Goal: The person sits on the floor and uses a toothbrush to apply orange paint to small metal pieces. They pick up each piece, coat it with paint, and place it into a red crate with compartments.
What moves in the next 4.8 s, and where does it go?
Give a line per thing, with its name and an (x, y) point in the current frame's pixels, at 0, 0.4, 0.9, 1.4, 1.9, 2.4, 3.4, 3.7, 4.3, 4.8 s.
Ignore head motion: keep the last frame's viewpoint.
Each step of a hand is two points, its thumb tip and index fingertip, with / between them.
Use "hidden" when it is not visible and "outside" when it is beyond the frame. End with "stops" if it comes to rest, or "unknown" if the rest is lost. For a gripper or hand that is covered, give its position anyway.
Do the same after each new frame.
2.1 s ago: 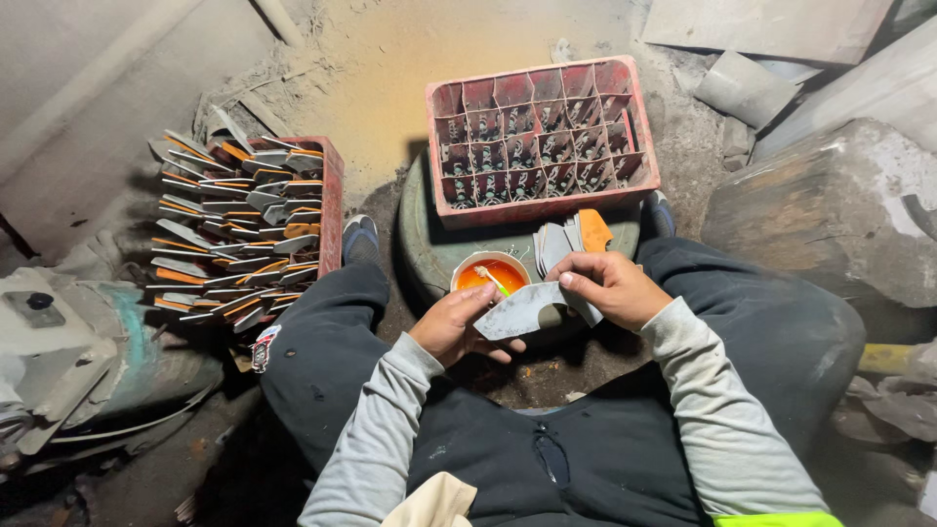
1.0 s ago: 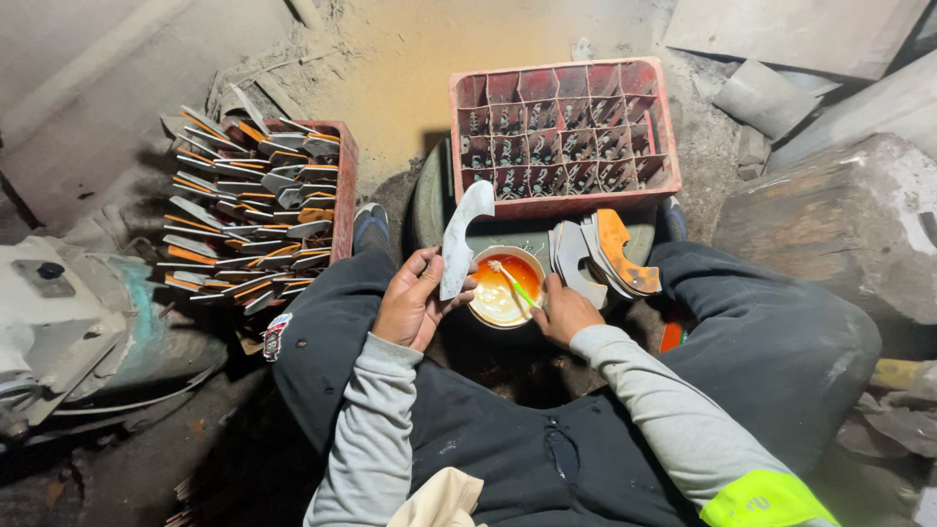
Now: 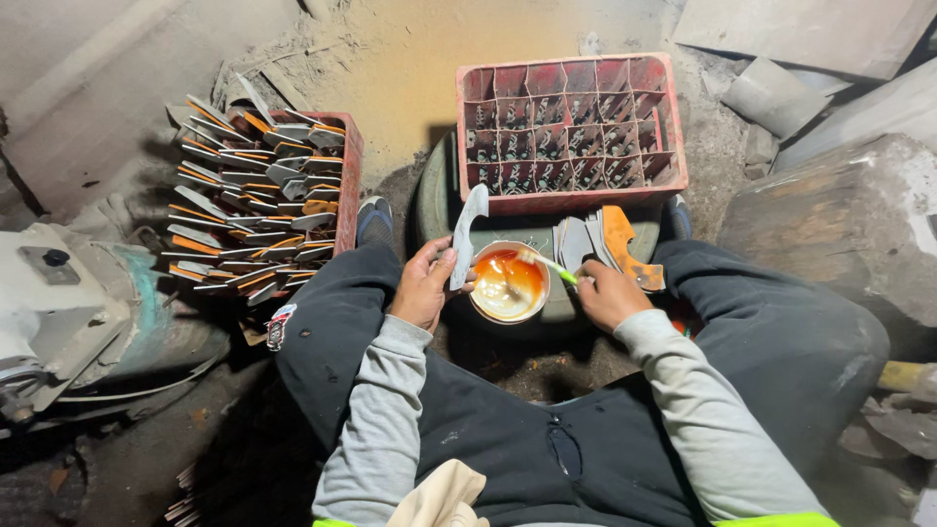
gray curved metal piece: (464, 234) (460, 235) (462, 237) (460, 239) (479, 259) (487, 257) (479, 247) (477, 244) (485, 252) (484, 251)
green and white toothbrush: (556, 269) (565, 271) (577, 316) (556, 239) (528, 254) (528, 257) (562, 231) (579, 221) (556, 239) (571, 232)
left hand: (451, 252)/(459, 240) (448, 252)/(460, 243) (448, 252)/(458, 242) (443, 257)/(464, 251) (458, 284)/(482, 274) (463, 281)/(487, 270) (460, 278)/(480, 259) (455, 275)/(477, 258) (452, 275)/(479, 272) (454, 279)/(478, 270)
right hand: (583, 284)/(582, 278) (580, 293)/(586, 288) (605, 329)/(605, 327) (594, 268)/(583, 273) (550, 279)/(548, 271) (549, 282)/(546, 271) (558, 271)/(557, 264) (578, 259)/(577, 252) (566, 268)/(564, 260) (576, 261)/(576, 254)

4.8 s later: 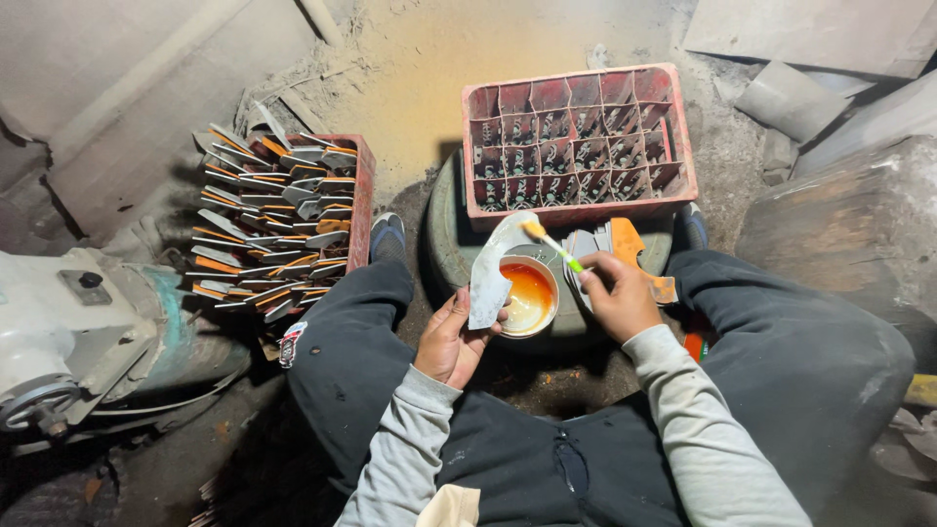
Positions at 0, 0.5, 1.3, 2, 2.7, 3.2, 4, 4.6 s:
gray curved metal piece: (489, 266) (483, 262) (494, 263) (512, 289) (486, 264) (485, 265) (499, 278) (510, 274)
green and white toothbrush: (559, 252) (584, 236) (580, 240) (589, 251) (548, 283) (560, 291) (562, 267) (537, 289)
left hand: (459, 295)/(484, 285) (454, 290)/(483, 282) (467, 297)/(491, 282) (492, 333)/(431, 278) (464, 301)/(467, 269) (467, 303)/(466, 272) (480, 312)/(479, 285) (483, 314)/(486, 285)
right hand: (582, 274)/(582, 267) (599, 266)/(598, 260) (595, 265)/(591, 263) (579, 287)/(573, 290) (573, 303)/(578, 285) (583, 304)/(587, 301) (588, 286)/(591, 281) (574, 300)/(578, 291)

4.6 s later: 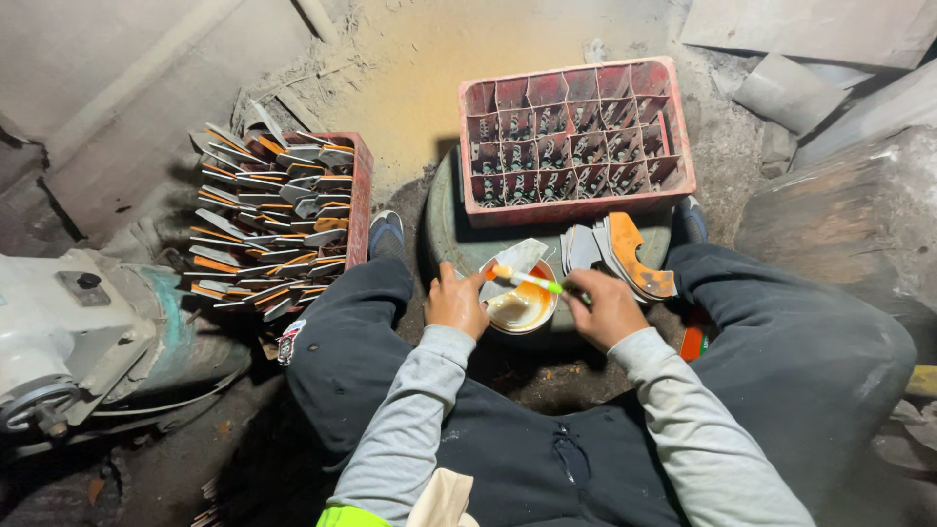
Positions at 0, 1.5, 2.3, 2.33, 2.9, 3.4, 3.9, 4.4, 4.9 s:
gray curved metal piece: (508, 266) (507, 267) (509, 253) (511, 253) (503, 245) (528, 241) (500, 147) (459, 47) (464, 68)
green and white toothbrush: (534, 281) (555, 264) (553, 234) (543, 243) (525, 269) (575, 195) (530, 79) (463, 2) (466, 40)
left hand: (481, 307)/(483, 278) (484, 305)/(487, 273) (489, 289)/(493, 256) (490, 289)/(493, 256) (495, 289)/(484, 259) (526, 293)/(523, 261) (479, 228)/(422, 184) (513, 283)/(494, 263) (516, 323)/(502, 301)
right hand: (572, 291)/(576, 282) (586, 278)/(590, 272) (576, 264)/(578, 250) (572, 268)/(572, 254) (561, 286)/(557, 269) (556, 243)/(548, 213) (512, 138)/(503, 120) (461, 53)/(458, 35) (467, 81)/(466, 55)

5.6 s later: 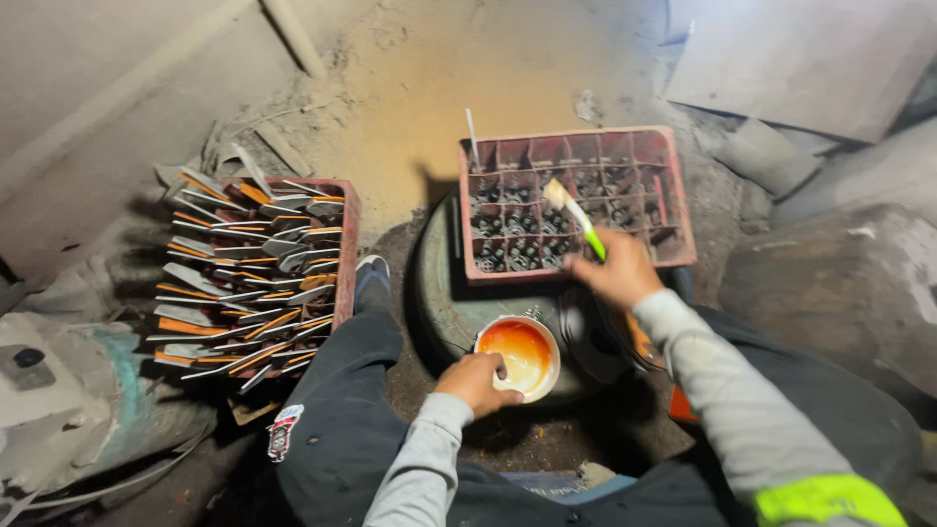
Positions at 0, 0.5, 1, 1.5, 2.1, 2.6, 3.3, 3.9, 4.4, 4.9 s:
green and white toothbrush: (580, 221) (622, 328) (660, 330) (611, 424) (617, 345) (548, 373) (574, 344) (559, 363) (571, 367) (589, 353)
orange curved metal piece: (641, 340) (628, 323) (616, 364) (594, 470) (547, 401) (490, 351) (538, 378) (538, 382) (547, 394) (549, 393)
left hand: (519, 404)/(499, 380) (510, 411)/(491, 388) (530, 388)/(514, 363) (566, 487)/(592, 420) (525, 436)/(527, 385) (481, 388)/(473, 344) (520, 397)/(538, 375) (520, 404)/(539, 371) (528, 422)/(547, 385) (530, 424)/(550, 388)
right hand: (568, 265)/(582, 241) (631, 363)/(640, 336) (650, 389)/(653, 369) (646, 481)/(639, 451) (630, 394)/(637, 371) (577, 389)/(567, 370) (601, 373)/(597, 364) (592, 391)/(588, 378) (597, 390)/(594, 381) (611, 377)/(609, 366)

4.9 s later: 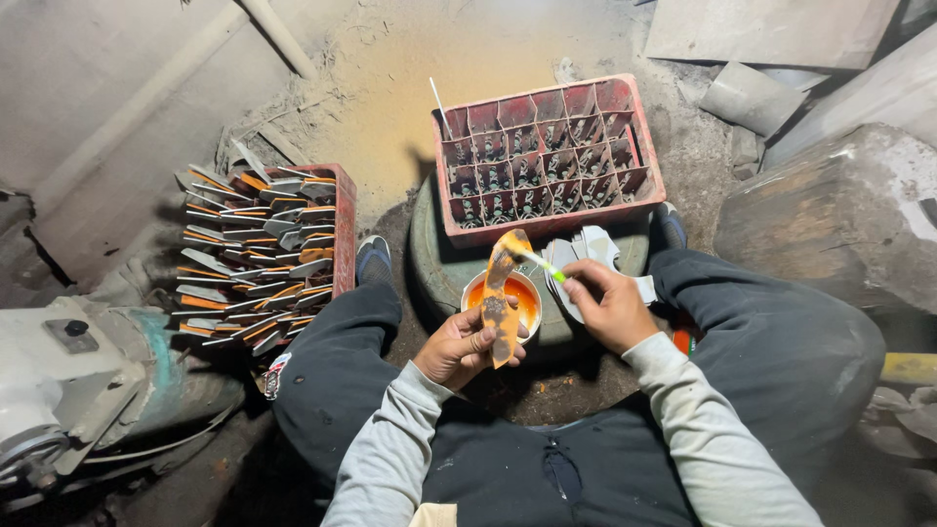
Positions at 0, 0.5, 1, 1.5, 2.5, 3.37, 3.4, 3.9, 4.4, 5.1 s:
green and white toothbrush: (543, 265) (556, 253) (527, 297) (554, 259) (550, 277) (560, 257) (555, 269) (536, 305) (538, 288) (524, 301)
orange curved metal piece: (498, 294) (500, 292) (498, 286) (498, 292) (475, 273) (497, 291) (492, 288) (473, 277) (483, 291) (484, 283)
left hand: (488, 329)/(512, 303) (491, 329)/(512, 307) (474, 313)/(506, 309) (473, 314)/(508, 318) (502, 311)/(496, 268) (471, 330)/(471, 298) (465, 326)/(463, 294) (454, 320)/(445, 288) (468, 330)/(459, 300) (472, 327)/(461, 294)
right hand: (565, 284)/(564, 276) (576, 274)/(575, 266) (558, 306)/(553, 299) (580, 277)/(576, 270) (530, 312)/(527, 321) (575, 287)/(582, 286) (575, 290)/(582, 283) (561, 320)/(566, 312) (564, 305)/(562, 294) (559, 316)/(553, 304)

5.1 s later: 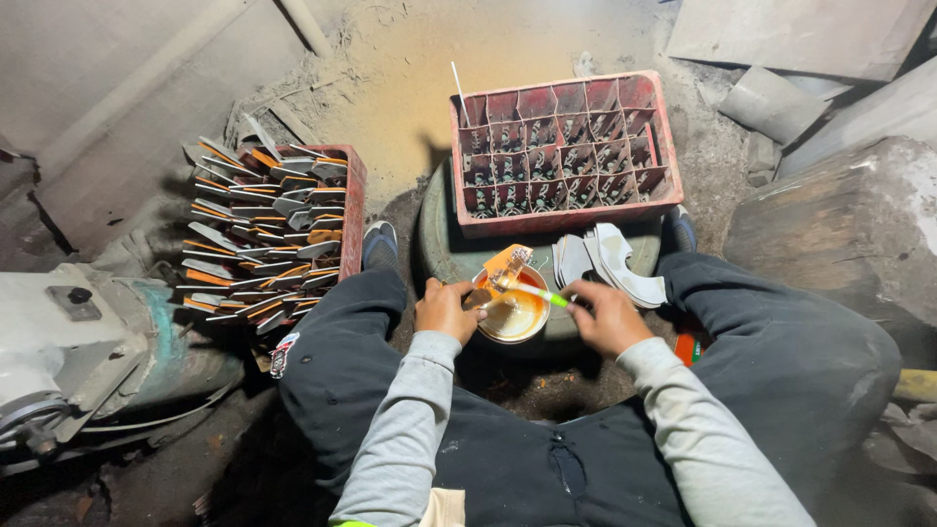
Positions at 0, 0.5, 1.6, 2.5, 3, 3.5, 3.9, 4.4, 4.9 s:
green and white toothbrush: (536, 293) (561, 268) (542, 280) (573, 253) (565, 251) (557, 255) (573, 255) (534, 294) (559, 289)
orange curved metal piece: (496, 274) (500, 278) (509, 276) (505, 267) (505, 268) (507, 272) (507, 267) (494, 264) (491, 252)
left hand: (482, 316)/(472, 283) (485, 316)/(478, 285) (488, 313)/(485, 284) (485, 308)/(481, 277) (489, 310)/(482, 279) (488, 309)/(485, 277) (490, 306)/(483, 277) (494, 311)/(480, 281) (487, 295)/(485, 282)
right hand: (571, 309)/(565, 297) (587, 284)/(582, 275) (572, 297)/(568, 283) (597, 278)/(594, 265) (592, 275)/(590, 266) (587, 277)/(585, 266) (595, 275)/(594, 262) (565, 311)/(558, 296) (588, 302)/(588, 294)

